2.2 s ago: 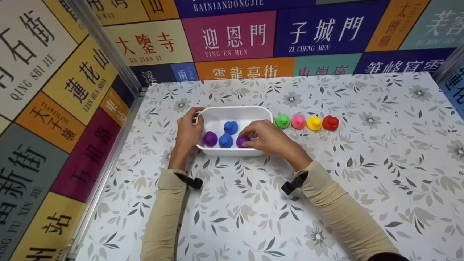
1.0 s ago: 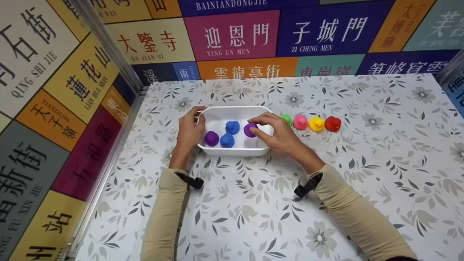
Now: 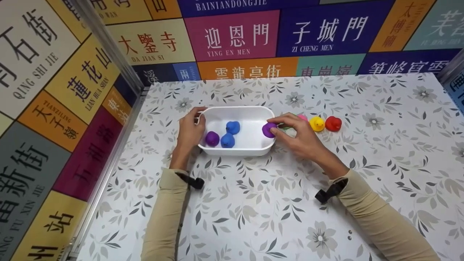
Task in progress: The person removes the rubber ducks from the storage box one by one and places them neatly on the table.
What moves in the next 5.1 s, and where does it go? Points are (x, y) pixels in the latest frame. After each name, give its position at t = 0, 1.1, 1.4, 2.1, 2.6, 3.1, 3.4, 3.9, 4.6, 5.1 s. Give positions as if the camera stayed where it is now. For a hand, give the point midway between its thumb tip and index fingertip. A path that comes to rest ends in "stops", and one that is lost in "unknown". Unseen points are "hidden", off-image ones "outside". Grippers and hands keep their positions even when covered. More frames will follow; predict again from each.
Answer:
purple rubber duck: (269, 130) (284, 133) stops
right hand: (274, 123) (289, 127) (289, 131) (290, 131) (290, 131) (293, 117) (286, 120) (266, 126) (240, 129) (233, 135)

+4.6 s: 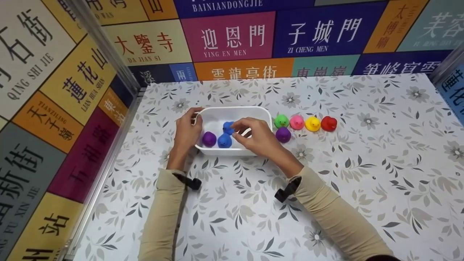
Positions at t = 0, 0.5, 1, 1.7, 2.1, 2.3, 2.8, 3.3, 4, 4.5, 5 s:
blue rubber duck: (224, 141) (224, 141) (223, 141) (225, 141) (226, 140) (227, 136) (229, 127) (239, 125) (265, 127) (283, 129) (296, 126)
right hand: (237, 129) (230, 135) (225, 137) (227, 138) (229, 134) (230, 131) (233, 122) (245, 122) (273, 124) (291, 124) (303, 122)

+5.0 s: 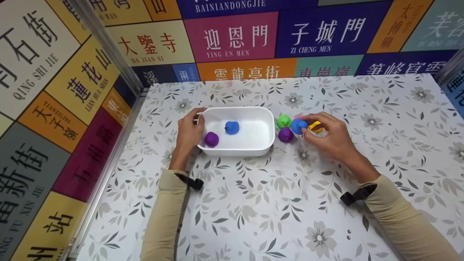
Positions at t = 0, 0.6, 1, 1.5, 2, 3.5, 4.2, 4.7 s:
blue rubber duck: (299, 127) (301, 138) (301, 138) (301, 136) (301, 135) hidden (301, 135) (301, 135)
right hand: (306, 122) (307, 134) (308, 134) (307, 132) (307, 131) (276, 127) (250, 128) (232, 124)

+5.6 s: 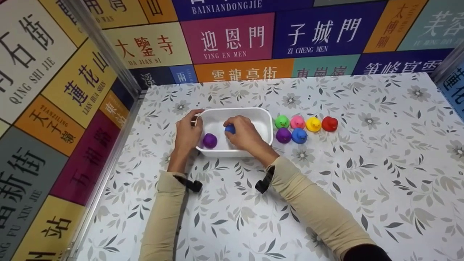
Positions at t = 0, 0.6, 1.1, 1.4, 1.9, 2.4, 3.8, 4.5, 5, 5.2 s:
blue rubber duck: (230, 130) (230, 125) (234, 117) (240, 116) (252, 121) (274, 119) (315, 127) (316, 139) stops
right hand: (230, 127) (231, 121) (237, 113) (245, 112) (257, 118) (279, 116) (322, 123) (322, 133) stops

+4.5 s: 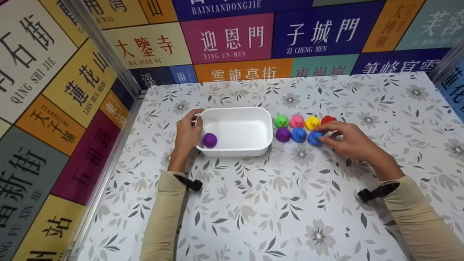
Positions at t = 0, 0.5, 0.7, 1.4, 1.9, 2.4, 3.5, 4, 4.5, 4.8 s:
right hand: (321, 132) (320, 133) (320, 133) (319, 132) (317, 129) (302, 131) (261, 131) (239, 132) (219, 136) (212, 139)

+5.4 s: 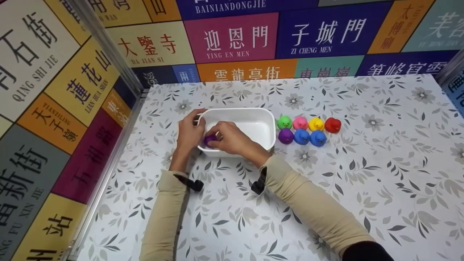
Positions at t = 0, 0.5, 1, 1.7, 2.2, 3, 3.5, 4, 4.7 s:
purple rubber duck: (210, 140) (211, 139) (213, 137) (228, 131) (246, 128) (270, 131) (289, 128) (299, 126) (314, 126)
right hand: (211, 138) (215, 135) (218, 131) (234, 124) (252, 121) (279, 127) (298, 125) (308, 122) (324, 121)

